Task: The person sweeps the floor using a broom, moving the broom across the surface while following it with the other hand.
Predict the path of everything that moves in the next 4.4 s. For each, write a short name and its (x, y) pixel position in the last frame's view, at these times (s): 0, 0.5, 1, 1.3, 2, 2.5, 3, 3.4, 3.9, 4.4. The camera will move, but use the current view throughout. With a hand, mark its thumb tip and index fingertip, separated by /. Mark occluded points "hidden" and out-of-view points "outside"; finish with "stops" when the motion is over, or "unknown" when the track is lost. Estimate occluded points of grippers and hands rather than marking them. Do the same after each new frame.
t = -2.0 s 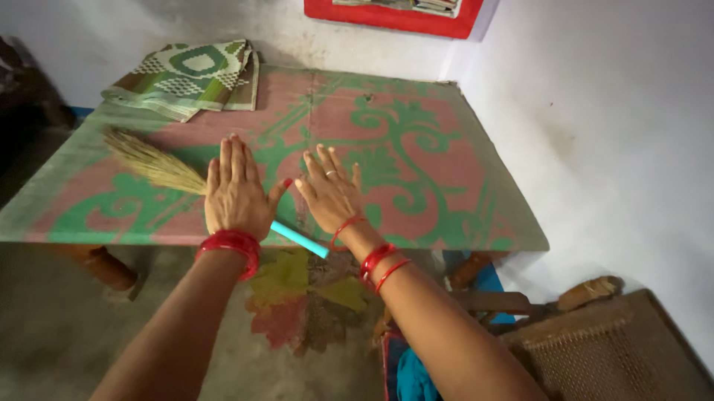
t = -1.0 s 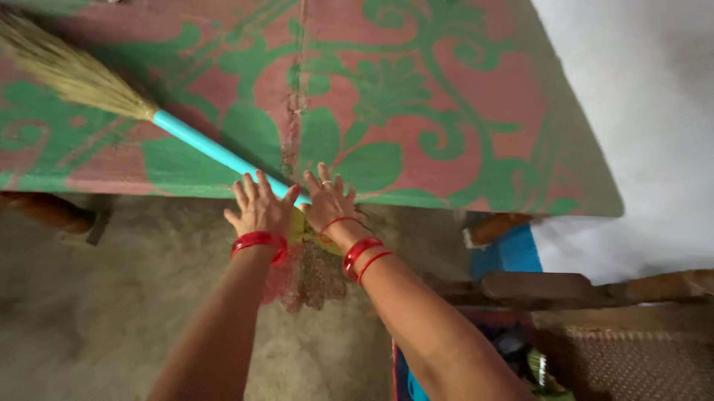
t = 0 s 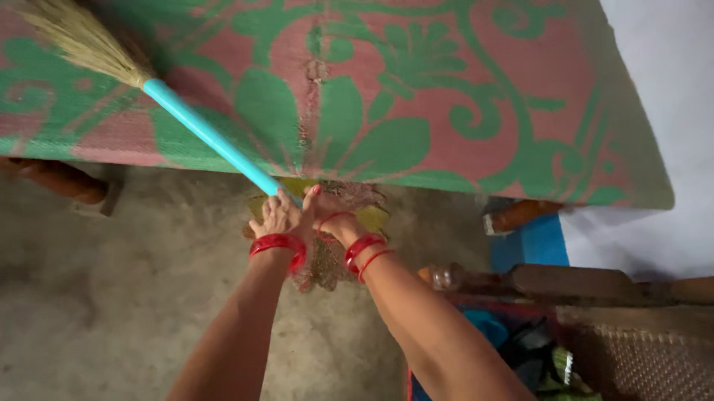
grass broom with turquoise handle: (154, 89) (76, 63) outside outside outside outside outside outside outside outside
left hand: (318, 190)/(275, 184) (223, 187)/(208, 197) outside outside outside outside outside outside outside outside
right hand: (307, 210)/(313, 204) (224, 197)/(221, 199) (5, 178)/outside outside outside outside outside outside outside outside

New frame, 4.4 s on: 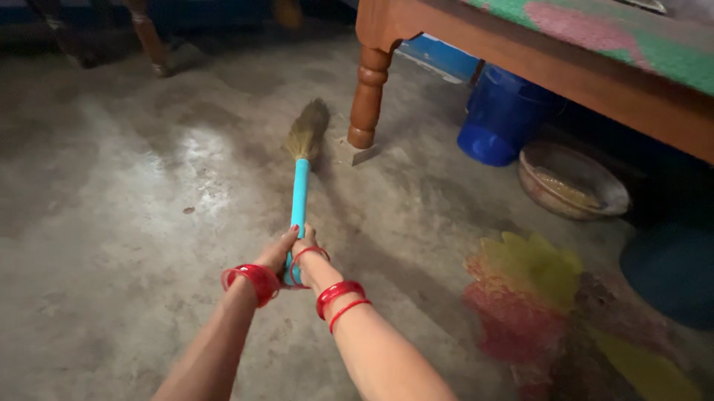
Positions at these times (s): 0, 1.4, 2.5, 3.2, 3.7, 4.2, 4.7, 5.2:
grass broom with turquoise handle: (302, 166) (289, 198) (239, 153) (119, 250) (147, 188) (265, 177) outside (156, 167)
left hand: (295, 230)/(305, 245) (262, 260)/(259, 269) (112, 310)/(68, 271) (101, 309)/(28, 291) (98, 303)/(36, 282) (104, 304)/(43, 284) (77, 302)/(13, 288) (97, 292)/(42, 285)
right hand: (294, 236)/(298, 232) (269, 257)/(278, 248) (257, 239)/(258, 239) (206, 325)/(208, 299) (223, 271)/(230, 255) (281, 249)/(282, 250) (135, 360)/(140, 343) (216, 248)/(226, 239)

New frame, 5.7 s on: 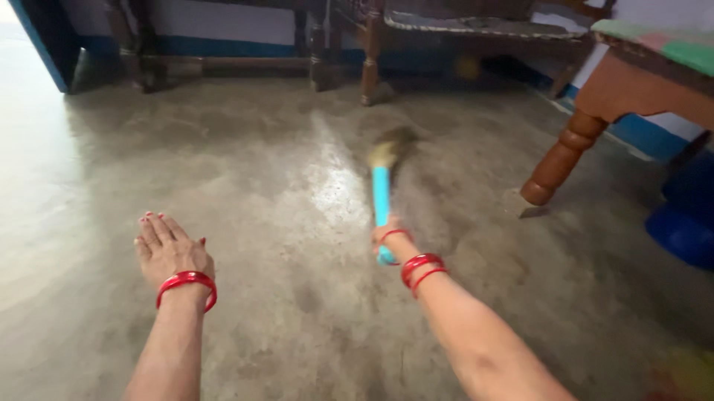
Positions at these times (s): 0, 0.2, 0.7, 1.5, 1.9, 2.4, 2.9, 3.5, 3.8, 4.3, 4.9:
grass broom with turquoise handle: (380, 175) (273, 177) (200, 162) (169, 240) (97, 223) (313, 180) (160, 213) (191, 154) (333, 163) (201, 188) (126, 170)
left hand: (200, 238)/(161, 214) (186, 235)/(144, 213) (177, 238)/(137, 212) (143, 256)/(96, 239) (127, 261)/(76, 245) (145, 262)/(99, 244) (132, 270)/(84, 251) (217, 245)/(178, 222) (213, 241)/(175, 215) (102, 286)/(45, 266) (123, 251)/(67, 226)
right hand: (376, 237)/(384, 228) (298, 252)/(299, 234) (260, 256)/(264, 230) (229, 336)/(238, 303) (221, 316)/(223, 286) (309, 263)/(326, 240) (220, 302)/(226, 265) (276, 248)/(281, 225) (351, 236)/(357, 209) (248, 269)/(246, 235) (219, 266)/(209, 232)

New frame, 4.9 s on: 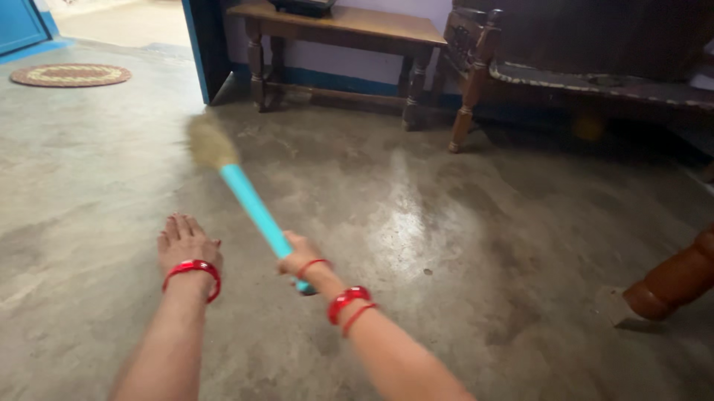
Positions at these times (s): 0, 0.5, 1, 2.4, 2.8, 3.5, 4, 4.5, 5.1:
grass broom with turquoise handle: (231, 174) (408, 203) (251, 195) (259, 184) (158, 187) (364, 182) (251, 183) (276, 159) (355, 169)
left hand: (214, 237)/(182, 209) (266, 236)/(242, 210) (228, 229)/(205, 204) (173, 232)/(148, 206) (185, 231)/(161, 206) (225, 222)/(201, 199) (214, 213)/(189, 188) (277, 199)/(259, 173) (268, 199)/(251, 175)
right hand: (279, 269)/(280, 237) (408, 272)/(412, 259) (284, 272)/(287, 245) (272, 250)/(278, 238) (221, 256)/(223, 227) (352, 233)/(361, 229) (270, 249)/(275, 235) (341, 236)/(335, 210) (358, 233)/(365, 221)

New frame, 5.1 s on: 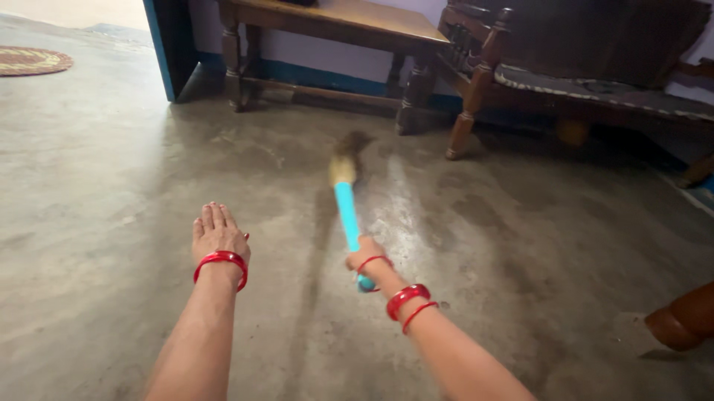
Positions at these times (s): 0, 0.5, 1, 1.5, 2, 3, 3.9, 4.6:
grass broom with turquoise handle: (344, 189) (202, 185) (325, 159) (295, 184) (107, 205) (223, 200) (388, 176) (216, 188)
left hand: (244, 231)/(221, 202) (233, 224)/(212, 197) (272, 226)/(252, 198) (189, 240)/(161, 213) (156, 251)/(122, 223) (160, 247)/(128, 220) (277, 208)/(258, 180) (227, 212)/(205, 185)
right hand: (351, 263)/(357, 247) (262, 262)/(262, 230) (358, 229)/(355, 209) (313, 254)/(318, 238) (224, 284)/(208, 242) (244, 279)/(250, 249) (392, 238)/(396, 228) (271, 274)/(270, 248)

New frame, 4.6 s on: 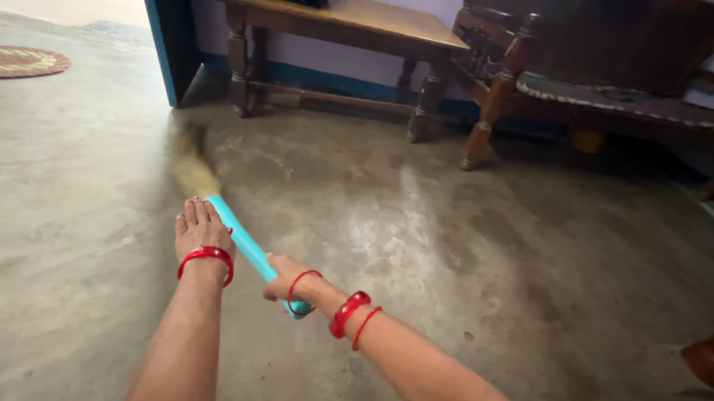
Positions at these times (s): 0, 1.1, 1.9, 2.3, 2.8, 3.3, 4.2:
grass broom with turquoise handle: (215, 203) (347, 173) (368, 147) (398, 151) (260, 169) (351, 153) (242, 179)
left hand: (226, 227)/(204, 199) (192, 223)/(169, 196) (281, 196)/(264, 171) (283, 190)/(265, 166) (233, 180)/(211, 156) (291, 190)/(277, 164) (254, 182)/(237, 155)
right hand: (273, 295)/(271, 266) (344, 237)/(349, 236) (415, 231)/(408, 206) (387, 208)/(390, 206) (316, 237)/(309, 223) (403, 237)/(397, 210) (302, 250)/(292, 224)

